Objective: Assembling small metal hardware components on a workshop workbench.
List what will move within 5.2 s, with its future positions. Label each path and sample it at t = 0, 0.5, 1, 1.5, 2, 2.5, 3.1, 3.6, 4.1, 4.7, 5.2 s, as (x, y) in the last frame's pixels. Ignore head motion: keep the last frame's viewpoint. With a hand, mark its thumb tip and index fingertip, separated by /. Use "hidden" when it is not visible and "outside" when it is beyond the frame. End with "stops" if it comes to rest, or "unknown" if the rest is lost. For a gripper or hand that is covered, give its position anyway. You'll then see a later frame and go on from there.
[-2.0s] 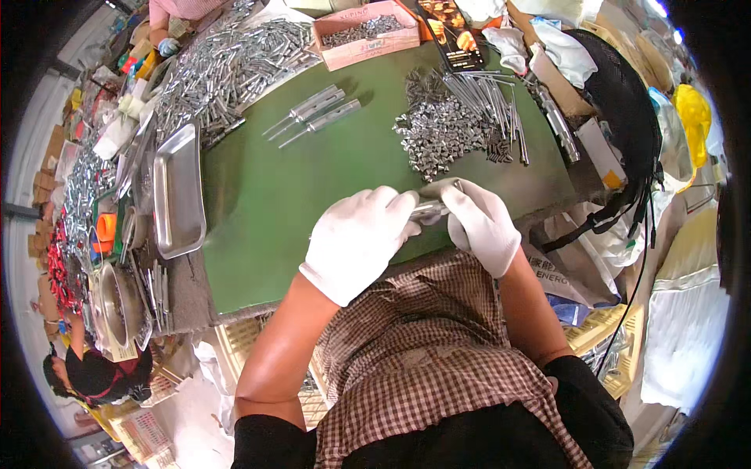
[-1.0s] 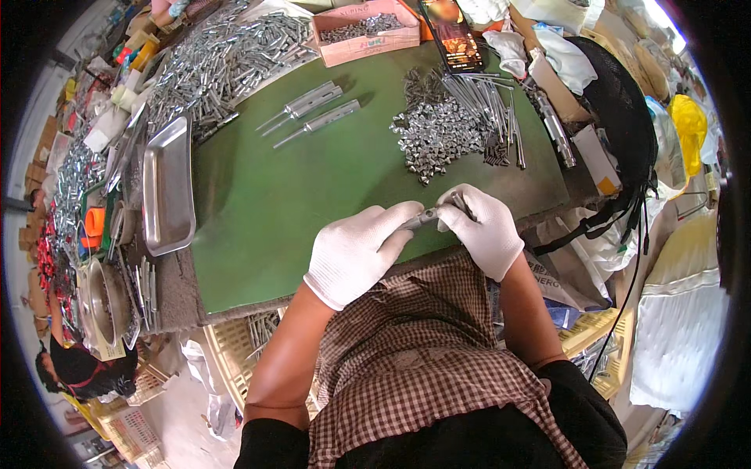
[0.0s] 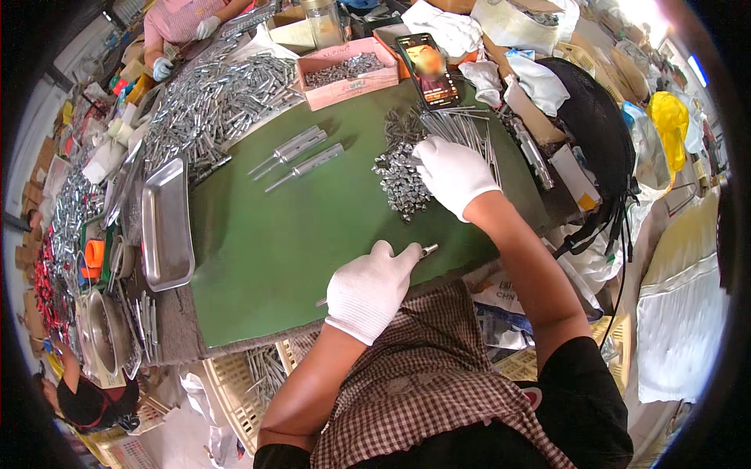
white rag: (482, 80) (482, 80) (482, 80) (482, 80) (482, 80) (482, 80) (482, 80) (482, 80) (482, 80) (464, 75) (399, 244)
small metal hand tool: (439, 206) (442, 244) (440, 210) (450, 245) (439, 247) (464, 205) hidden hidden (498, 191) hidden hidden
left hand: (400, 266)/(410, 251) (405, 268)/(410, 251) (407, 269)/(412, 255) (408, 265)/(411, 251) (407, 268)/(415, 250) (409, 266)/(417, 247) (406, 269)/(416, 248) (410, 268)/(404, 258) (264, 376)/(252, 364) (273, 323)/(270, 304) (287, 279)/(289, 265)
right hand: (424, 166)/(423, 157) (429, 252)/(435, 242) (428, 211)/(438, 205) (438, 250)/(437, 242) (434, 252)/(440, 243) (475, 183)/(450, 217) (461, 197)/(454, 240) (468, 196)/(454, 246) (498, 163)/(483, 188) (474, 91)/(454, 68) (419, 266)/(406, 244)

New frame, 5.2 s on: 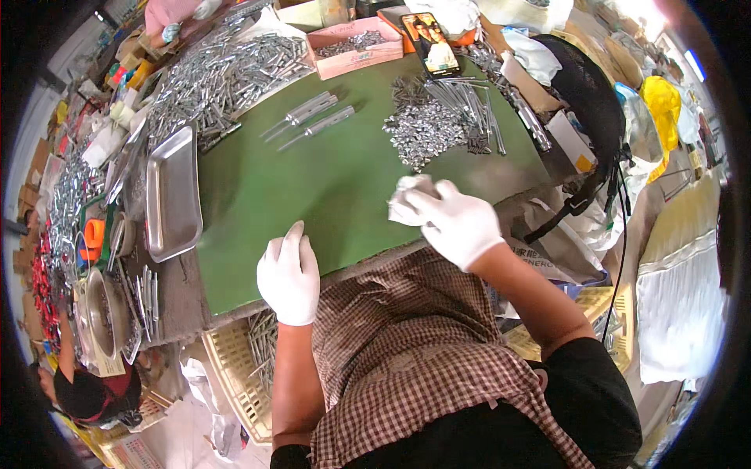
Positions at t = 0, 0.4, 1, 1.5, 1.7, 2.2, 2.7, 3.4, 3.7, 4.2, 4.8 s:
metal tube with rod: (319, 127) (319, 127) (319, 127) (369, 159) (427, 200) (421, 208) stops
white rag: (410, 199) (520, 114) (486, 68) stops
small metal hand tool: hidden hidden hidden hidden (456, 182) (453, 192) (419, 134) (447, 206) (441, 210) (464, 156) (449, 208)
left hand: (298, 241)/(299, 225) (298, 244)/(297, 230) (323, 180)/(328, 166) (362, 174)/(357, 163) (406, 221)/(408, 198) (401, 222)/(415, 203) (403, 227)/(410, 211) (409, 229)/(414, 215) stops
right hand: (428, 223)/(415, 201) (535, 131)/(531, 107) (487, 126)/(483, 112) (470, 204)/(461, 186) (447, 185)/(431, 184) (439, 196)/(441, 212) (416, 134)/(415, 127) (429, 216)/(438, 209) (429, 216)/(434, 208) (452, 158)/(453, 153) (439, 212)/(438, 204)

